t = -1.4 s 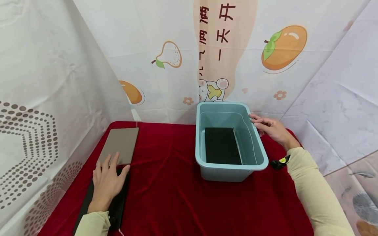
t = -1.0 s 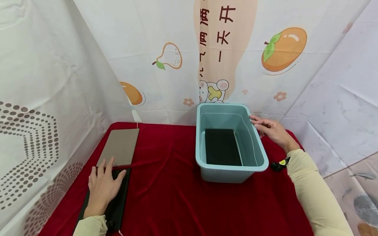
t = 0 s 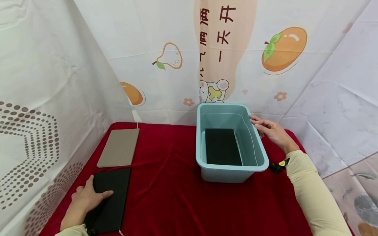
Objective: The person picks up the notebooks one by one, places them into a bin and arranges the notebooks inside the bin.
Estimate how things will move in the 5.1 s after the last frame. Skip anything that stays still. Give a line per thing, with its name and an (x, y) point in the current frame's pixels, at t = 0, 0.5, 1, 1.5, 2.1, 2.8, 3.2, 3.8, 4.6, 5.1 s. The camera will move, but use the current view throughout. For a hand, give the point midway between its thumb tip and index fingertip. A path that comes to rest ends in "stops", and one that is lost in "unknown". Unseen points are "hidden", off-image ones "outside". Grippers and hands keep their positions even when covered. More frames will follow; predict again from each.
black notebook: (107, 199) (107, 199) (106, 199) (106, 199) (106, 198) (106, 198) (106, 198) (108, 196) (109, 189) (113, 182)
left hand: (97, 186) (95, 190) (93, 190) (93, 192) (94, 189) (94, 184) (93, 182) (94, 178) (93, 170) (98, 165)

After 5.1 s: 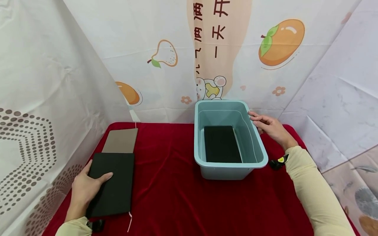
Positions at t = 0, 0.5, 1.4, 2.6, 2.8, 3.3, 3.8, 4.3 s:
black notebook: (111, 183) (113, 178) (120, 163) (132, 149) (136, 147) (146, 138) (158, 132) (167, 126)
left hand: (96, 167) (95, 161) (103, 147) (117, 132) (122, 130) (132, 119) (145, 113) (154, 107)

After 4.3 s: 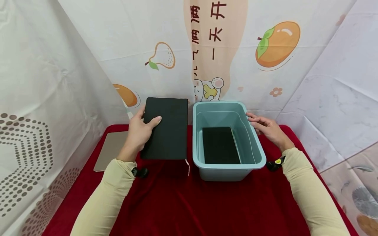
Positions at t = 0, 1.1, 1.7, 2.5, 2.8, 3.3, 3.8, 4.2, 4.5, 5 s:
black notebook: (165, 128) (181, 115) (196, 110) (209, 113) (213, 116) (219, 118) (222, 121) (222, 122) (221, 122) (224, 126)
left hand: (152, 109) (165, 98) (178, 93) (193, 97) (195, 99) (202, 100) (202, 104) (204, 104) (204, 104) (207, 107)

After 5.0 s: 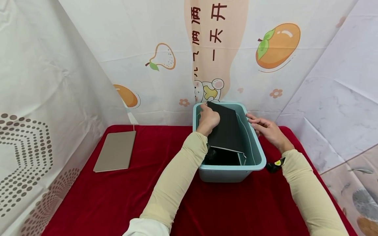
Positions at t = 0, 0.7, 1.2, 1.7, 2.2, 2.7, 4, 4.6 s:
black notebook: (224, 127) (225, 127) (223, 130) (221, 134) (220, 137) (221, 139) (222, 144) (218, 145)
left hand: (207, 108) (209, 109) (207, 111) (207, 114) (209, 117) (212, 119) (214, 124) (217, 116)

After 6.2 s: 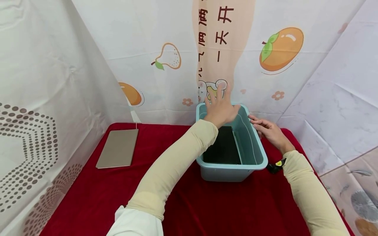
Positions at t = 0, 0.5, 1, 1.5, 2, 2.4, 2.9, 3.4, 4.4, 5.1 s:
left hand: (234, 92) (228, 89) (221, 87) (213, 92) (198, 96) (187, 97) (175, 98) unknown

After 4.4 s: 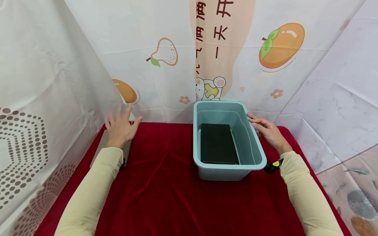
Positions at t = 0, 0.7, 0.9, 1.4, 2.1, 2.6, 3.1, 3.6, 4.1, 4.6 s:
gray-beige notebook: (105, 144) (105, 144) (105, 144) (105, 144) (105, 144) (105, 144) (113, 148) (113, 147) (114, 147) (118, 146)
left hand: (133, 110) (121, 123) (118, 127) (114, 134) (110, 140) (101, 147) (99, 148) (100, 145) (100, 143) (99, 139)

